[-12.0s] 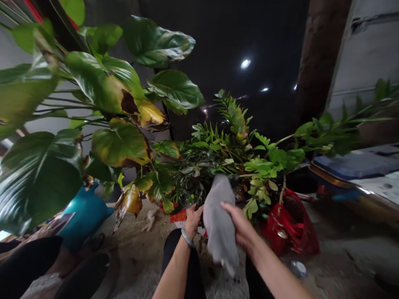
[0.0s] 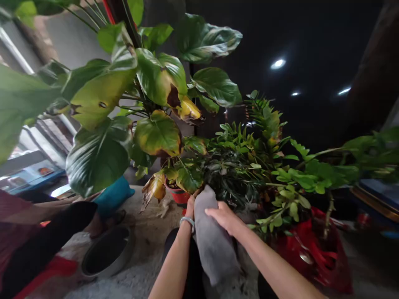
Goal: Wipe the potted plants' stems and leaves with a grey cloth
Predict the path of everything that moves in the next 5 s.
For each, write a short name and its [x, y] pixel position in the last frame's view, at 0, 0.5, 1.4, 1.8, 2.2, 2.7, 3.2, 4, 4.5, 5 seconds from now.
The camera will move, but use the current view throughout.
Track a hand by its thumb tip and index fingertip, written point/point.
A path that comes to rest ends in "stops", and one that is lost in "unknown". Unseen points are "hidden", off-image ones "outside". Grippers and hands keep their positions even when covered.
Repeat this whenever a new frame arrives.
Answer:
grey cloth: [213, 235] [217, 232] [264, 210] [261, 243] [230, 244] [241, 249] [244, 229] [254, 238] [243, 257] [258, 245]
left hand: [199, 188]/[200, 191] [198, 192]/[196, 199] [203, 188]/[203, 195] [207, 188]/[204, 196] [207, 189]/[207, 196] [212, 191]/[210, 198] [211, 192]/[208, 198] [209, 194]/[207, 201] stops
right hand: [206, 209]/[202, 209] [207, 207]/[204, 210] [260, 184]/[256, 183] [255, 213]/[250, 208] [229, 220]/[224, 216] [238, 216]/[236, 220] [243, 208]/[241, 211] [254, 210]/[253, 208] [243, 223]/[242, 225] [262, 198]/[259, 197]

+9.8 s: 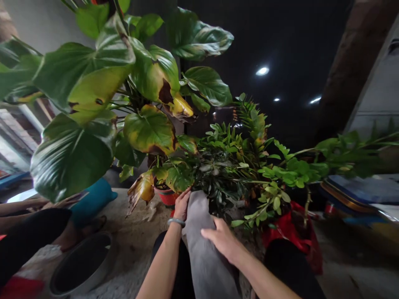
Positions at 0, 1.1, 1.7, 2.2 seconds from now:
grey cloth: hidden [244, 195] [236, 208] [246, 194]

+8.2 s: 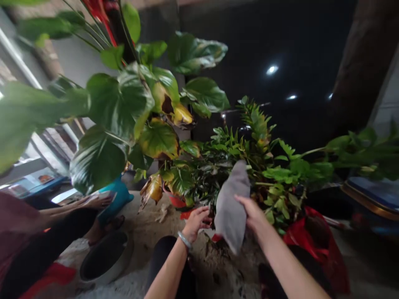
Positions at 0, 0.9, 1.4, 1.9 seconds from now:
grey cloth: [233, 206] [218, 231] [217, 242] [204, 242]
left hand: [211, 210]/[209, 208] [219, 242]/[220, 226] [220, 246]/[214, 235] [206, 229]/[199, 224]
right hand: [233, 197]/[234, 198] [221, 224]/[221, 223] [216, 232]/[212, 222] [220, 197]/[220, 199]

